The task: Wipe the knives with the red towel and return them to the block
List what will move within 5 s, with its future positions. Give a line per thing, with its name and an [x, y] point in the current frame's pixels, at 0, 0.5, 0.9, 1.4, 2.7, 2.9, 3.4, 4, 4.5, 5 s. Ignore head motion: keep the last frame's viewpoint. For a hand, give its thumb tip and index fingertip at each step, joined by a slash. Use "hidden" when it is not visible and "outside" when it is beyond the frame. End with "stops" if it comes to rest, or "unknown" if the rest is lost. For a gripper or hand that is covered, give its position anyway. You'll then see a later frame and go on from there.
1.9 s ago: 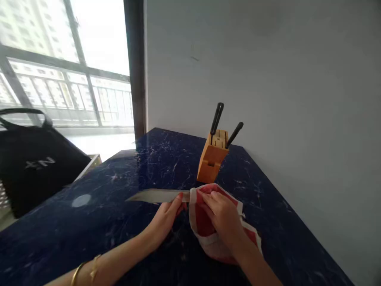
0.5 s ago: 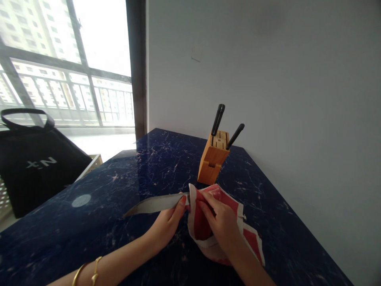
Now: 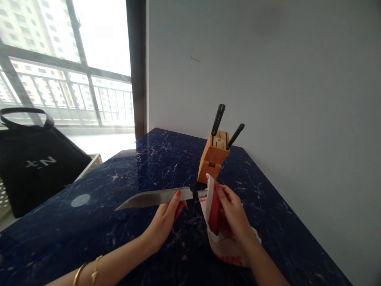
long knife with steel and black handle: [182, 195] [186, 186] [190, 186] [188, 190] [179, 196] [178, 196] [184, 190] [187, 188] [260, 117] [258, 105]
left hand: [181, 191]/[184, 210] [184, 191]/[189, 195] [171, 178]/[189, 183] [176, 185]/[185, 186] [186, 192]/[191, 188] [188, 194]/[192, 189] [177, 182]/[184, 181] [179, 185]/[185, 181] [189, 205]/[195, 203] [188, 205]/[193, 204]
right hand: [219, 187]/[212, 184] [222, 188]/[218, 187] [219, 190]/[216, 185] [219, 192]/[215, 189] [206, 200]/[201, 191] [206, 200]/[201, 192] [220, 188]/[214, 187] [212, 186]/[206, 181] [286, 94]/[274, 101] [274, 77]/[264, 89]

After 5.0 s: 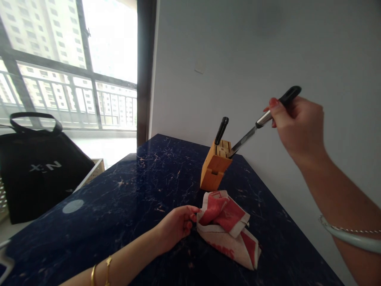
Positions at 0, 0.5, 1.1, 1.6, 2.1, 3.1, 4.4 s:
long knife with steel and black handle: [260, 123] [229, 146] stops
small knife with black handle: [235, 151] [235, 151] [235, 148] [245, 165] [187, 195] [198, 198] [198, 206]
red and white towel: [227, 226] [227, 226] [227, 226] [227, 226] [227, 226] [231, 219] [226, 220]
left hand: [194, 211]/[198, 210] [194, 212]/[198, 211] [194, 212]/[199, 212] [196, 215]/[203, 215] [193, 199]/[199, 196] [193, 200]/[194, 213] [195, 212]/[198, 219]
right hand: [274, 103]/[265, 109] [227, 137]/[233, 138] [237, 140]/[242, 145] [271, 163]/[275, 165] [203, 202]/[200, 201] [214, 203]/[214, 209] [207, 206]/[203, 202]

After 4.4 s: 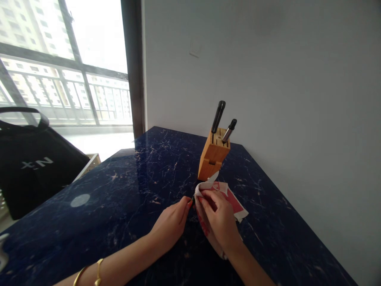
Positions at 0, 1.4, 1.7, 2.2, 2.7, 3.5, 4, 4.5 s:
small knife with black handle: [194, 197] [196, 196] [196, 196] [196, 194] [198, 194] [200, 199] [199, 201] [201, 202]
right hand: [202, 197]/[198, 193] [203, 199]/[202, 202] [204, 200]/[202, 202] [204, 200]/[201, 201] [204, 200]/[202, 200] [219, 188]/[219, 188] [219, 186]/[218, 185] [228, 181]/[227, 181]

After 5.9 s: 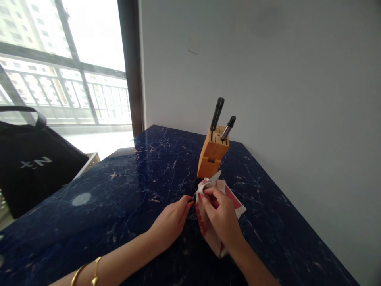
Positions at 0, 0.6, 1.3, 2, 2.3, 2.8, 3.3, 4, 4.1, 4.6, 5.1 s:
small knife with black handle: [195, 196] [199, 201] [196, 195] [194, 198] [194, 198] [194, 198] [194, 199] [195, 197] [196, 198] [198, 204] [198, 204]
left hand: [191, 203]/[194, 208] [194, 209]/[198, 214] [194, 207]/[189, 203] [191, 209]/[190, 205] [191, 209]/[191, 205] [191, 209]/[191, 204] [191, 209]/[191, 205] [192, 209]/[192, 205] [192, 210]/[192, 206] [193, 214]/[194, 211] [192, 214]/[194, 210]
right hand: [203, 196]/[200, 196] [221, 183]/[221, 185] [223, 182]/[222, 185] [202, 195]/[197, 195] [203, 196]/[198, 196] [202, 196]/[198, 195] [202, 196]/[198, 196] [205, 197]/[202, 197] [207, 194]/[204, 194] [223, 182]/[222, 182] [225, 180]/[225, 180]

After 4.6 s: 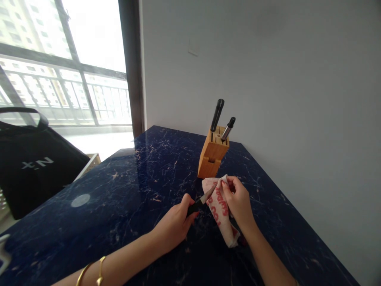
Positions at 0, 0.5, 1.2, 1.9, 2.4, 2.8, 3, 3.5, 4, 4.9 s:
small knife with black handle: [199, 203] [199, 203] [196, 198] [196, 197] [199, 201] [197, 198] [193, 189] [179, 184] stops
left hand: [194, 213]/[195, 210] [194, 212]/[196, 209] [191, 209]/[194, 205] [192, 208]/[194, 203] [194, 211]/[196, 207] [195, 207]/[194, 204] [190, 194]/[191, 194] [184, 188]/[187, 187] [183, 183]/[189, 192] [180, 181]/[186, 187]
right hand: [223, 182]/[223, 181] [225, 180]/[225, 180] [205, 193]/[201, 192] [204, 194]/[201, 196] [220, 182]/[218, 182] [222, 181]/[221, 181] [215, 184]/[214, 184] [199, 198]/[197, 193] [202, 199]/[200, 193] [220, 180]/[219, 181]

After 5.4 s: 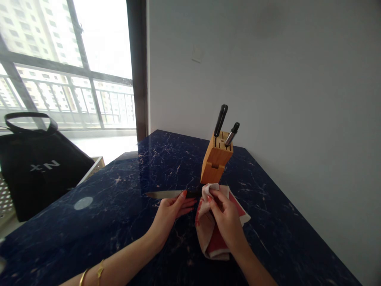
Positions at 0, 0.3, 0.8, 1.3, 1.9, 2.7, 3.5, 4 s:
small knife with black handle: [186, 194] [188, 195] [190, 198] [192, 200] [192, 198] [191, 198] [191, 205] [193, 202]
left hand: [189, 192]/[194, 195] [190, 194]/[196, 197] [194, 199]/[201, 199] [195, 200]/[200, 199] [196, 201]/[201, 201] [194, 200]/[197, 196] [197, 207]/[201, 202] [195, 204]/[200, 200]
right hand: [209, 197]/[206, 190] [204, 201]/[202, 193] [203, 204]/[199, 195] [206, 203]/[204, 197] [207, 201]/[205, 200] [205, 203]/[202, 196] [201, 203]/[198, 201] [206, 198]/[205, 198]

